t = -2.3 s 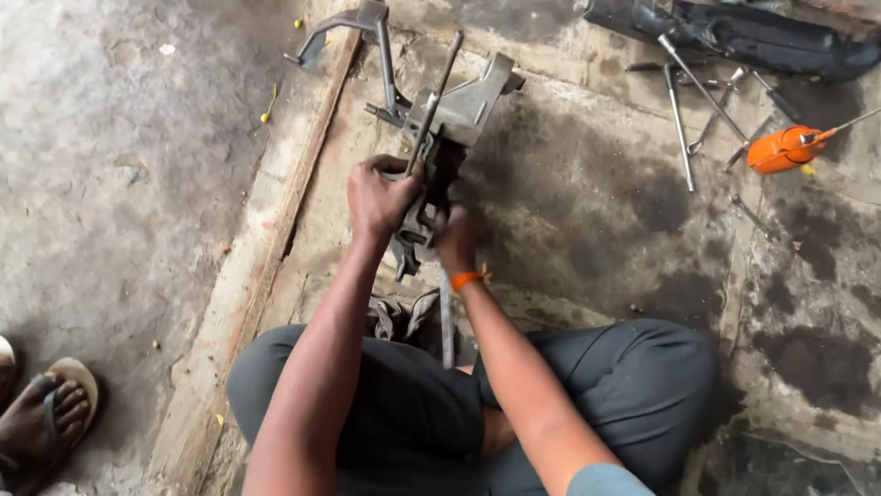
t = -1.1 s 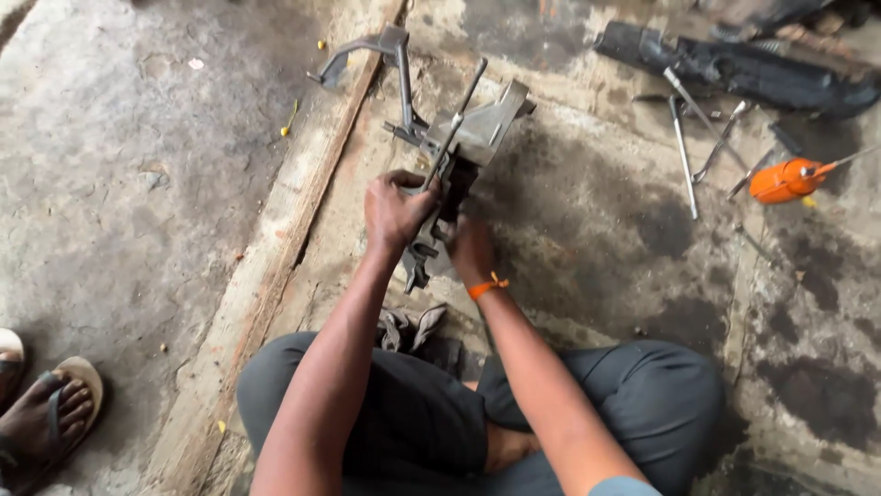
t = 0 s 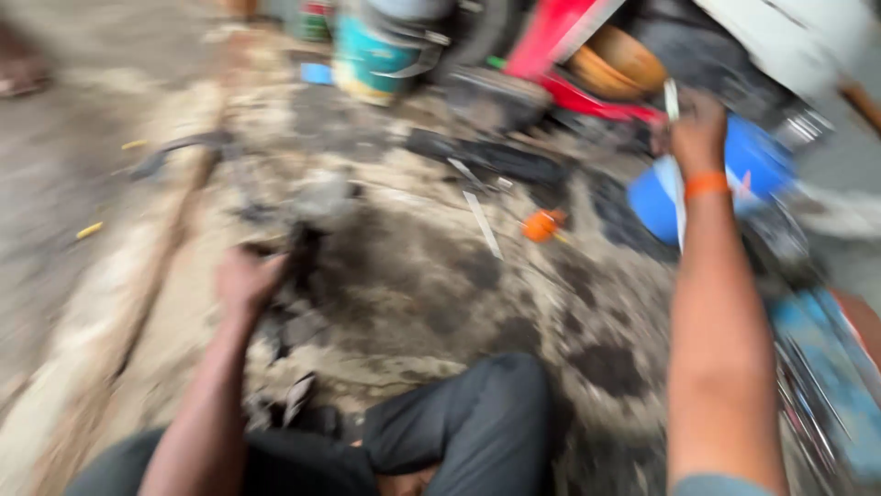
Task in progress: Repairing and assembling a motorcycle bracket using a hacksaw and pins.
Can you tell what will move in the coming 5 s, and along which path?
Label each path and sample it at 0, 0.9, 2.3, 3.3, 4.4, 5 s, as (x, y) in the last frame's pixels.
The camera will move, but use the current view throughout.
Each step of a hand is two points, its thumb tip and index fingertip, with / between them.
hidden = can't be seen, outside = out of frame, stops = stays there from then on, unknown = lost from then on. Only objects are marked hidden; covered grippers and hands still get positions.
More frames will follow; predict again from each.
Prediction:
grey metal engine casing bracket with long studs: (303, 248) (317, 237) stops
hacksaw blade: (676, 165) (412, 295) hidden (407, 300) hidden (334, 365)
left hand: (294, 253)/(273, 256) (327, 228)/(289, 208) (330, 228)/(296, 211) stops
right hand: (658, 130)/(651, 113) (350, 275)/(353, 273) (349, 293)/(355, 294) (338, 266)/(335, 259) (326, 284)/(319, 277) (318, 277)/(320, 255)

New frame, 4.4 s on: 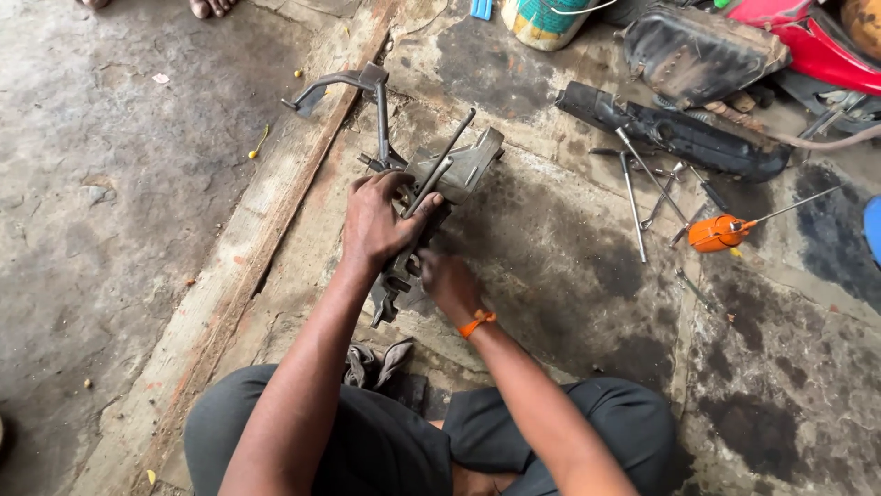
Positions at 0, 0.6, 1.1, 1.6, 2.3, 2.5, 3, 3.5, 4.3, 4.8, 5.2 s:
grey metal engine casing bracket with long studs: (429, 209) (430, 209) (430, 209) (431, 208) (433, 209) (433, 209) (431, 208) (447, 205) (442, 219) (411, 199) (418, 201)
hacksaw blade: hidden (419, 341) (415, 339) (429, 342) hidden hidden hidden hidden (535, 310) (503, 304) (520, 278)
left hand: (440, 203)/(411, 182) (443, 206)/(413, 183) (443, 205)/(413, 184) (441, 203)/(411, 182) (437, 205)/(410, 186) (437, 207)/(410, 187) (432, 206)/(406, 183) (439, 216)/(413, 185) (317, 200)/(325, 179) (379, 214)/(368, 198) (261, 268)/(335, 84)
right hand: (426, 255)/(420, 245) (419, 246)/(425, 222) (418, 240)/(422, 219) (419, 240)/(421, 231) (422, 269)/(418, 254) (416, 277)/(408, 265) (408, 293)/(401, 280) (502, 260)/(497, 257) (453, 252)/(452, 225) (425, 240)/(423, 221) (469, 228)/(469, 219)

